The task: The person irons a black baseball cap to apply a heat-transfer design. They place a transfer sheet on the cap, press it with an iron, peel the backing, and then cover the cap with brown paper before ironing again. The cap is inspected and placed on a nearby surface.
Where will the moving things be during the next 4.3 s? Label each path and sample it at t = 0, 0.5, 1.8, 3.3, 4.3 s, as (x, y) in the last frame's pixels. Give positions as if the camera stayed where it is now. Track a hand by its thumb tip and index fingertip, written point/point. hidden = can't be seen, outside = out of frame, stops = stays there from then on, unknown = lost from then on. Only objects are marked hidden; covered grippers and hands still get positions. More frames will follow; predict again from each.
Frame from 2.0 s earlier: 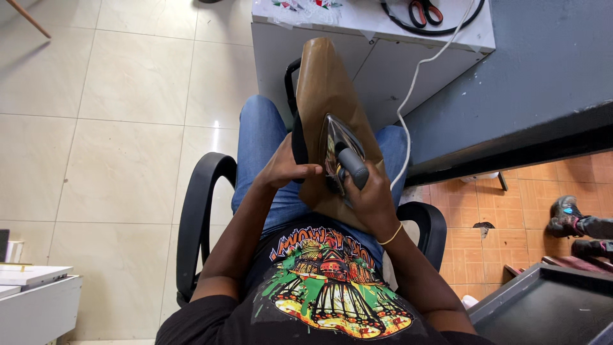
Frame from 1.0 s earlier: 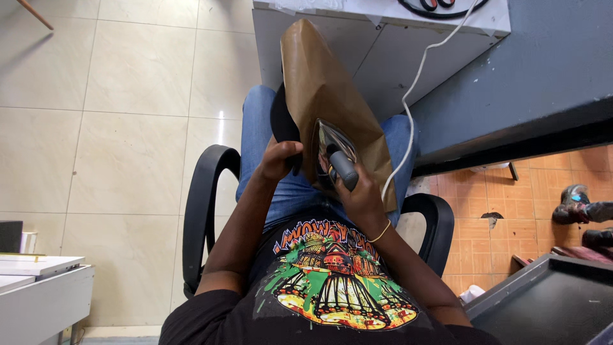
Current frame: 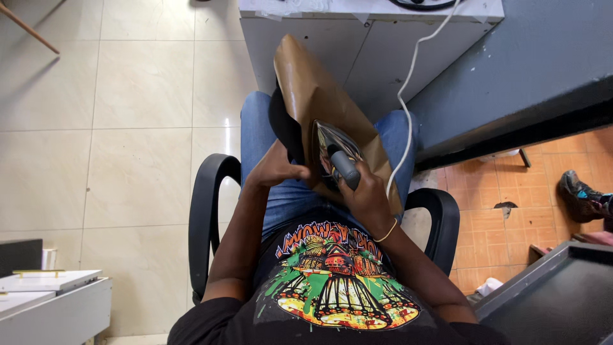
clothes iron with gray handle: (338, 158) (341, 155) (335, 159) (341, 156) (346, 149)
brown paper sheet: (328, 111) (330, 105) (317, 100) (324, 103) (323, 96)
black cap with white calligraphy logo: (284, 123) (281, 123) (265, 125) (273, 125) (278, 123)
left hand: (312, 169)/(309, 117) (309, 154)/(304, 163) (276, 144)/(287, 125) (288, 162)/(293, 156) (303, 166)/(309, 155)
right hand: (342, 175)/(352, 170) (343, 174)/(353, 169) (339, 181)/(350, 175) (343, 178)/(355, 173) (354, 168)/(362, 173)

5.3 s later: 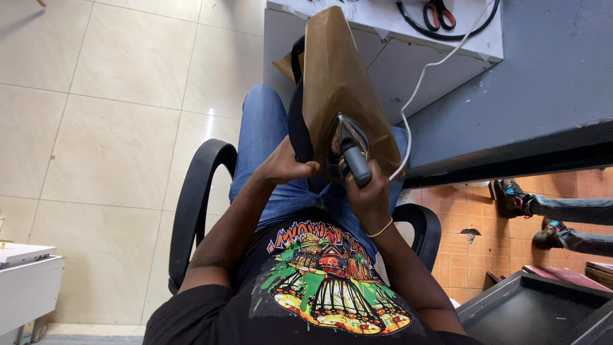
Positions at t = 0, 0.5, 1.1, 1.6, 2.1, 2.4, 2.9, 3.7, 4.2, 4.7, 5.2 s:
clothes iron with gray handle: (351, 151) (349, 151) (348, 149) (348, 147) (348, 147) (348, 147) (341, 157) (339, 158) (344, 161) (404, 145) outside
brown paper sheet: (339, 94) (335, 95) (340, 96) (340, 96) (339, 96) (338, 95) (334, 97) (343, 101) (338, 102) (333, 113) (374, 119)
black cap with white calligraphy logo: (298, 123) (292, 122) (298, 132) (298, 132) (297, 132) (296, 131) (289, 126) (294, 123) (286, 121) (296, 131) (330, 137)
left hand: (326, 166)/(311, 167) (318, 165)/(305, 165) (319, 180)/(309, 157) (321, 178)/(313, 151) (319, 180)/(312, 155) (319, 179)/(312, 153) (319, 167)/(305, 167) (329, 158)/(312, 172) (297, 137)/(297, 157) (290, 130)/(297, 141) (306, 132)/(314, 142)
right hand: (352, 173)/(363, 176) (350, 173)/(361, 175) (355, 171)/(364, 173) (356, 169)/(364, 173) (356, 169)/(363, 173) (355, 168)/(362, 172) (343, 181)/(355, 177) (339, 182)/(351, 177) (347, 185)/(357, 181) (420, 147)/(418, 155) outside

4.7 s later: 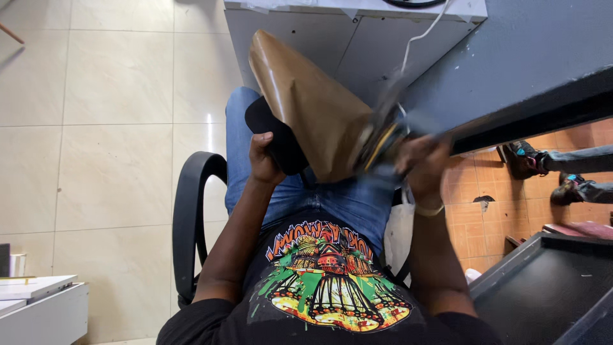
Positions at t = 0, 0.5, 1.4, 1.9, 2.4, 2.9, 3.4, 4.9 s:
clothes iron with gray handle: (391, 129) outside outside outside outside hidden hidden hidden
brown paper sheet: (311, 109) (357, 107) hidden hidden hidden hidden hidden hidden
black cap with white calligraphy logo: (276, 134) (315, 133) (309, 120) (310, 119) (308, 121) (306, 115) (307, 128) (301, 132)
left hand: (270, 135)/(278, 144) (290, 132)/(299, 141) (283, 139)/(288, 159) (322, 179)/(318, 138) (320, 178)/(317, 139) (332, 190)/(329, 154) (262, 155)/(294, 129) (238, 150)/(279, 121)
right hand: (406, 131)/(407, 138) outside outside (377, 83)/(361, 72) (388, 75)/(356, 71) (372, 90)/(355, 79) (394, 77)/(362, 78) (315, 144)/(342, 104)

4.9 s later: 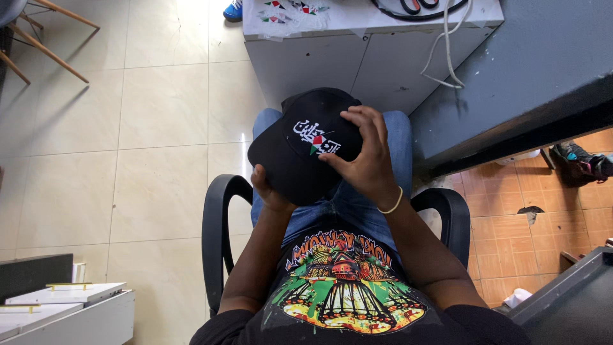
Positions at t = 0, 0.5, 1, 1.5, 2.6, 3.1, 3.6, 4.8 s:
left hand: (251, 163)/(288, 135) (295, 199)/(318, 159) (345, 204)/(333, 195) (314, 200)/(320, 180) (302, 205)/(307, 174) (301, 204)/(305, 169) (342, 220)/(333, 195) (334, 218)/(332, 186)
right hand: (319, 153)/(342, 115) (343, 134)/(357, 97) (368, 99)/(349, 81) (338, 112)/(342, 98) (339, 127)/(344, 103) (323, 135)/(339, 108) (350, 120)/(338, 93) (365, 81)/(335, 77)

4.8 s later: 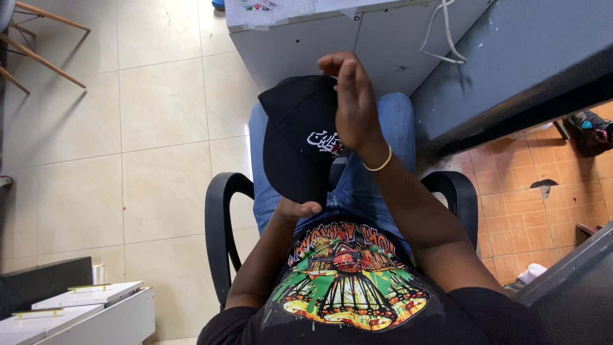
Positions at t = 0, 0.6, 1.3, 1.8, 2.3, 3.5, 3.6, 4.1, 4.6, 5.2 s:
black cap with white calligraphy logo: (302, 136) (294, 128) (332, 121) (305, 114) (214, 12) outside outside outside outside outside
left hand: (333, 209)/(329, 177) (341, 198)/(324, 164) (307, 165)/(303, 135) (277, 153)/(282, 132) (206, 65)/(208, 47) outside outside (193, 1)/outside outside outside
right hand: (349, 67)/(319, 64) (314, 87)/(309, 74) (347, 102)/(346, 110) (339, 48)/(341, 41) (305, 63)/(309, 52) outside outside outside outside outside

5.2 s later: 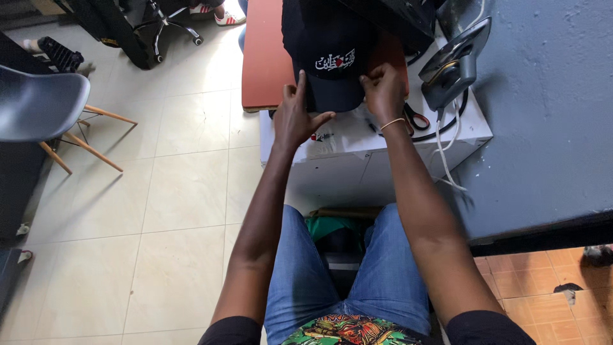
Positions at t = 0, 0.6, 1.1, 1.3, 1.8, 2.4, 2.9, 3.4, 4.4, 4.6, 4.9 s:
black cap with white calligraphy logo: (330, 54) (331, 50) (328, 78) stops
plain black cap: hidden hidden hidden hidden (320, 243) (321, 212) (333, 216) (317, 226) (325, 261) (313, 260) (319, 254)
left hand: (336, 114)/(299, 69) (337, 104)/(297, 70) (290, 162)/(275, 144) (290, 202)/(281, 188) (301, 212)/(299, 199) (302, 208)/(298, 200) (312, 222)/(313, 219) (318, 238)/(319, 228) (318, 256)/(317, 245) (304, 245)/(304, 236) (304, 238)/(301, 238)
right hand: (361, 77)/(370, 74) (348, 90)/(357, 77) (365, 164)/(368, 158) (349, 193)/(350, 187) (320, 242)/(318, 223) (324, 210)/(330, 205) (353, 192)/(355, 192) (354, 256)/(331, 240) (364, 272)/(358, 266) (369, 284)/(355, 278) (371, 284)/(355, 276)

